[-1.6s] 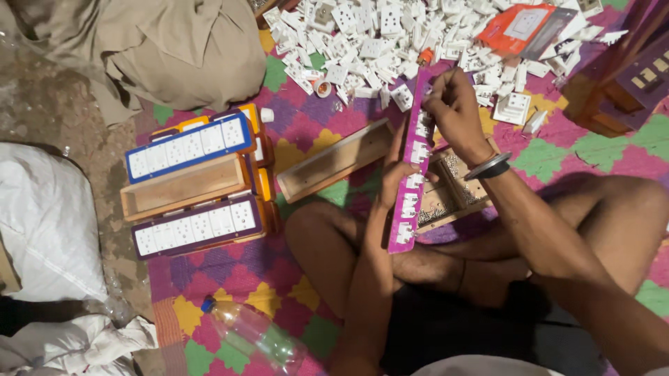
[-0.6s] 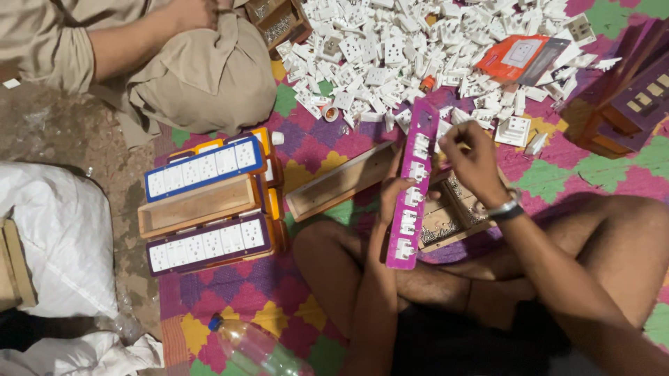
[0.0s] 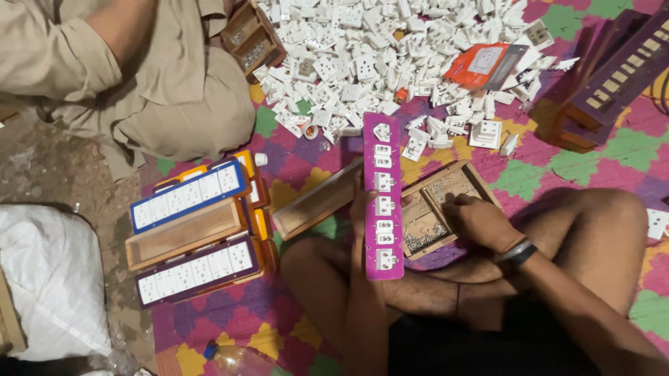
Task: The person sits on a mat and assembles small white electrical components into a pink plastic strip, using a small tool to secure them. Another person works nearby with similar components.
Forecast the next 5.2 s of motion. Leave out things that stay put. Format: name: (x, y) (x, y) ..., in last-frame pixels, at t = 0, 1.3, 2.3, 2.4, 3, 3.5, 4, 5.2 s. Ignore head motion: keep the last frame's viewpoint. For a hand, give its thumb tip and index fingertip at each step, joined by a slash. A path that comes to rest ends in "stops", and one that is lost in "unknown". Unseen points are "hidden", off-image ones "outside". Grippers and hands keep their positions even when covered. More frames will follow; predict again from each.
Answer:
pink plastic switchboard strip: (384, 196) (383, 191) (386, 193) (386, 192) (385, 194) (386, 190) (390, 189) (398, 190)
left hand: (375, 192)/(370, 161) (375, 195)/(369, 157) (377, 194)/(371, 161) (377, 195)/(372, 160) (378, 194)/(373, 159) (379, 192)/(375, 157) (387, 192)/(381, 162) (396, 193)/(389, 162)
right hand: (452, 219)/(447, 212) (449, 214)/(436, 200) (471, 220)/(476, 217) (463, 223)/(471, 219) (450, 227)/(452, 219) (447, 202)/(446, 194) (405, 159)/(402, 154) (399, 152)/(410, 141)

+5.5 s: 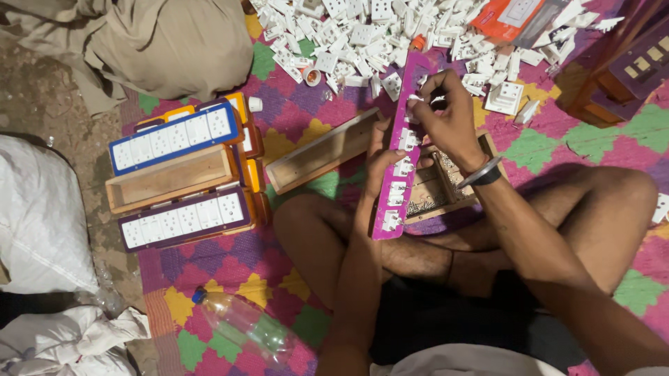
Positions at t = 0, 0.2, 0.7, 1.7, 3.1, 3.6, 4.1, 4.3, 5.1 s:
pink plastic switchboard strip: (405, 147) (405, 148) (406, 151) (369, 154) (380, 107) (401, 135) (397, 138) (397, 140) (381, 142)
white square socket module: hidden hidden hidden hidden (474, 64) (461, 120) (457, 119) (456, 117) (432, 110)
left hand: (400, 152)/(397, 117) (402, 153)/(401, 117) (403, 153)/(402, 118) (346, 140)/(375, 113) (403, 124)/(374, 90) (390, 152)/(410, 102) (395, 161)/(408, 109) (395, 162)/(406, 109) (384, 160)/(381, 110)
right hand: (412, 106)/(425, 95) (412, 108)/(427, 95) (414, 111)/(428, 98) (452, 123)/(458, 121) (485, 59)/(485, 52) (472, 123)/(479, 109) (471, 116)/(480, 115) (468, 117)/(475, 116) (409, 207)/(401, 183)

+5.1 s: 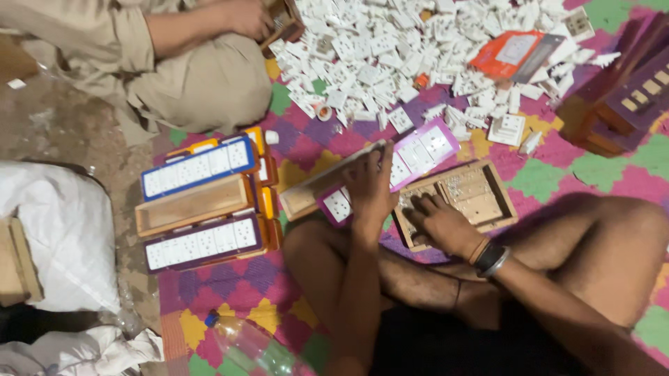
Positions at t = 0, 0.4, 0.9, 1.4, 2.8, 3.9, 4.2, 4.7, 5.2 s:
right hand: (418, 236)/(410, 212) (429, 234)/(425, 231) (427, 228)/(424, 217) (457, 171)/(451, 168) (423, 228)/(415, 207) (459, 136)/(457, 135) (442, 122)/(443, 122) (442, 121)/(449, 111) (439, 127)/(447, 118)

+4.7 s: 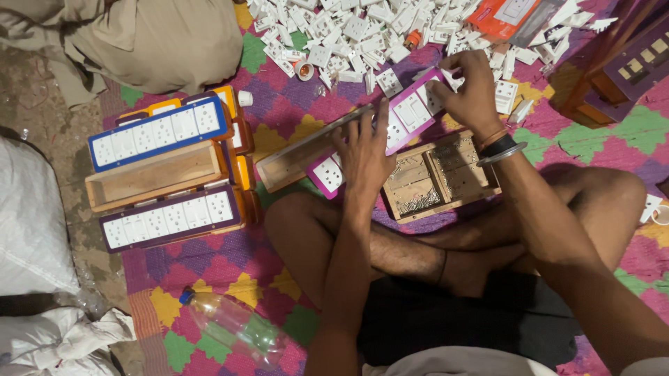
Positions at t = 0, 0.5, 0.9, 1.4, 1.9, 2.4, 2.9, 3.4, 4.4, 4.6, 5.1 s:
pink plastic switchboard strip: (379, 134) (380, 135) (380, 129) (403, 138) (362, 152) (362, 157) (368, 160) (379, 160) (375, 160) (376, 160) (370, 158)
white square socket module: (431, 96) (433, 98) (430, 89) (441, 92) (361, 78) (361, 84) (371, 85) (387, 90) (383, 83) (383, 82) (372, 79)
left hand: (391, 155)/(383, 101) (388, 159)/(384, 105) (391, 146)/(380, 97) (425, 148)/(449, 99) (365, 138)/(364, 88) (361, 151)/(369, 102) (365, 147)/(378, 96) (373, 147)/(391, 99) (363, 136)/(391, 118) (363, 136)/(392, 119) (354, 133)/(386, 117)
right hand: (434, 83)/(442, 72) (429, 90)/(438, 80) (443, 72)/(437, 77) (451, 64)/(445, 79) (454, 173)/(452, 159) (446, 185)/(442, 178) (447, 164)/(453, 161) (414, 89)/(411, 87) (402, 85)/(404, 79) (402, 92)/(405, 85) (398, 114)/(394, 82)

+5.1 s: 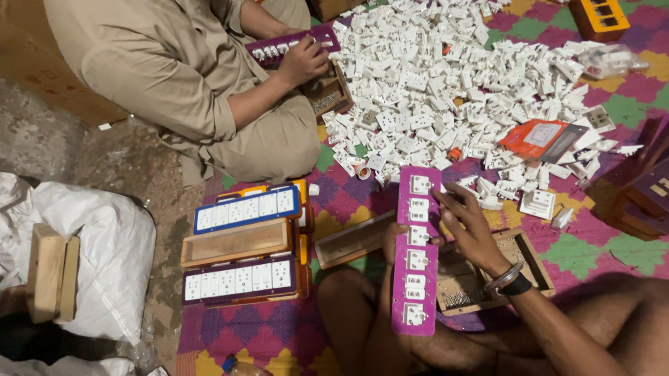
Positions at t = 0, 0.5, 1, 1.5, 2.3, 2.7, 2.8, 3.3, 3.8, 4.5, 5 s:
white square socket module: (420, 185) (421, 185) (424, 185) (427, 185) (424, 185) (428, 184) (426, 184) (430, 187) (435, 190) (427, 187) (423, 186)
left hand: (404, 228)/(432, 216) (402, 230)/(430, 211) (406, 228)/(437, 212) (410, 225)/(434, 212) (408, 224)/(436, 209) (411, 221)/(437, 207) (410, 220)/(437, 206) (413, 219)/(438, 213) (418, 222)/(445, 215) (409, 227)/(440, 207) (408, 225)/(437, 204)
right hand: (443, 214)/(439, 188) (443, 215)/(438, 189) (445, 214)/(442, 185) (447, 216)/(445, 187) (440, 221)/(440, 191) (437, 220)/(443, 184) (437, 225)/(441, 189) (439, 226)/(448, 188) (439, 230)/(450, 190) (459, 249)/(456, 239) (457, 294)/(449, 277)

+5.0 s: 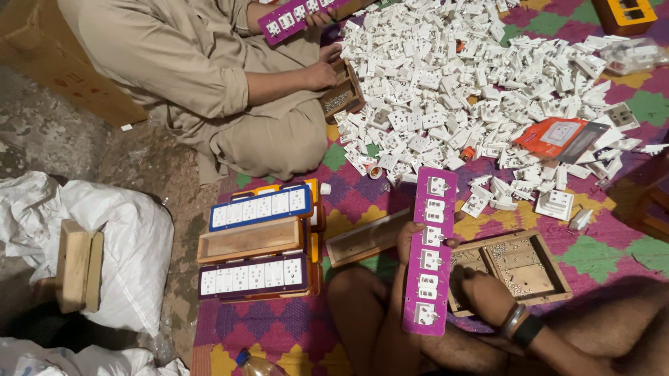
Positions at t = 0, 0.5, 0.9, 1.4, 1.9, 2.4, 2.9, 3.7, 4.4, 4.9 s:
pink plastic switchboard strip: (431, 251) (430, 251) (431, 252) (431, 251) (430, 251) (432, 249) (440, 245) (442, 248) (444, 247) (448, 251)
white square socket module: (436, 186) (434, 186) (436, 187) (436, 185) (436, 185) (440, 185) (450, 184) (454, 185) (457, 188) (463, 190)
left hand: (420, 225)/(450, 203) (420, 225)/(448, 205) (421, 224)/(447, 201) (422, 221)/(446, 199) (421, 223)/(446, 204) (423, 225)/(450, 206) (436, 226)/(449, 201) (444, 219)/(450, 192) (445, 226)/(443, 191) (447, 233)/(446, 203)
right hand: (470, 295)/(462, 278) (498, 288)/(495, 263) (508, 283)/(503, 268) (503, 274)/(503, 268) (508, 275)/(504, 266) (500, 231)/(500, 232) (452, 181)/(453, 177) (451, 184)/(453, 179) (451, 185)/(458, 182) (453, 184)/(462, 185)

